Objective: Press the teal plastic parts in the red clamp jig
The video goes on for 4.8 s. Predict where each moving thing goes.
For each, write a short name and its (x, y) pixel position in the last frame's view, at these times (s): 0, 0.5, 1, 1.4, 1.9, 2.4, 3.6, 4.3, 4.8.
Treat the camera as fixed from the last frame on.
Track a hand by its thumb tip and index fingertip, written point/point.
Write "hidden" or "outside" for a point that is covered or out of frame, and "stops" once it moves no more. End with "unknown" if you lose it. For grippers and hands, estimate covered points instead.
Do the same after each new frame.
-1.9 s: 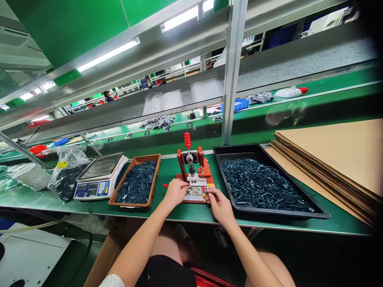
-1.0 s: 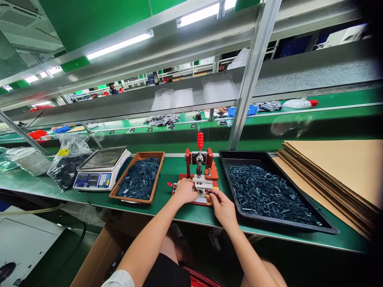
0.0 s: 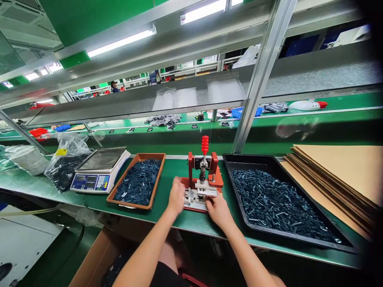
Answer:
red ribbed press lever handle: (205, 145) (205, 145) (211, 171) (211, 166) (213, 167) (212, 170) (199, 155) stops
left hand: (180, 184)/(177, 177) (190, 172)/(182, 160) (219, 177)/(218, 167) (218, 166)/(221, 161) (217, 165)/(220, 162) (217, 172)/(218, 167) (168, 192)/(175, 193) (175, 228)/(169, 216) (131, 262)/(131, 256)
right hand: (207, 197)/(201, 192) (208, 196)/(203, 191) (210, 199)/(206, 199) (211, 199)/(206, 198) (211, 199)/(205, 196) (212, 198)/(205, 196) (198, 208)/(195, 201) (207, 229)/(205, 229) unknown

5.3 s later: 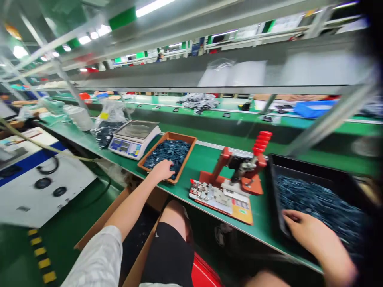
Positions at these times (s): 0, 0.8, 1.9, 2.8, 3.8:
small teal plastic part: hidden (251, 209) (241, 204) hidden hidden
left hand: (172, 172)/(171, 166) (170, 161)/(173, 160) (218, 193)/(219, 192) (221, 201)/(223, 195) (222, 202)/(221, 197)

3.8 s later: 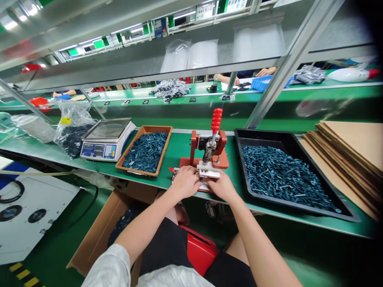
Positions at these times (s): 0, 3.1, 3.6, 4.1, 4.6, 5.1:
left hand: (202, 184)/(201, 179) (182, 218)/(185, 209) (131, 212)/(130, 212) (149, 167)/(149, 164) (147, 163)/(148, 163) (145, 159)/(146, 158)

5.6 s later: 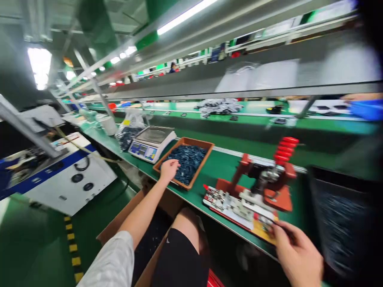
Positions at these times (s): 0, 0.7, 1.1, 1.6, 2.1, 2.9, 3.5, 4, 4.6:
left hand: (178, 162)/(180, 162) (221, 187)/(227, 189) (238, 203)/(239, 207) (239, 204)/(241, 206) (242, 216)/(239, 207) (241, 214)/(241, 209) (242, 215)/(242, 211) (226, 198)/(215, 177) (231, 210)/(222, 183)

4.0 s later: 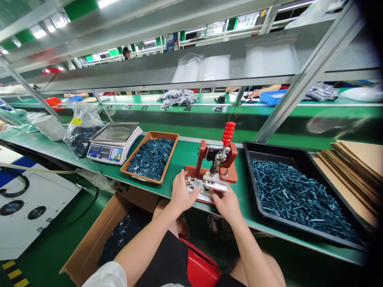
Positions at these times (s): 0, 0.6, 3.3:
red ribbed press lever handle: (229, 134) (229, 134) (229, 161)
left hand: (193, 183)/(181, 167) (198, 192)/(188, 170) (243, 175)/(248, 158)

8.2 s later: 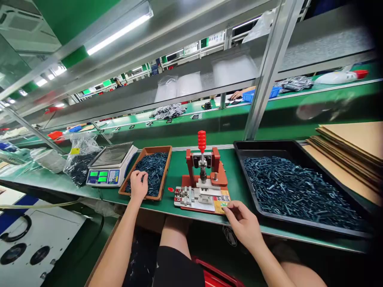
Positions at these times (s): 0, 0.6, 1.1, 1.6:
small teal plastic part: (143, 177) (195, 191) hidden hidden
left hand: (147, 175)/(148, 175) (195, 193)/(199, 192) (201, 194)/(203, 196) (204, 198)/(203, 196)
right hand: (226, 207)/(227, 209) (229, 205)/(225, 201) (227, 204)/(224, 201) (216, 198)/(213, 195)

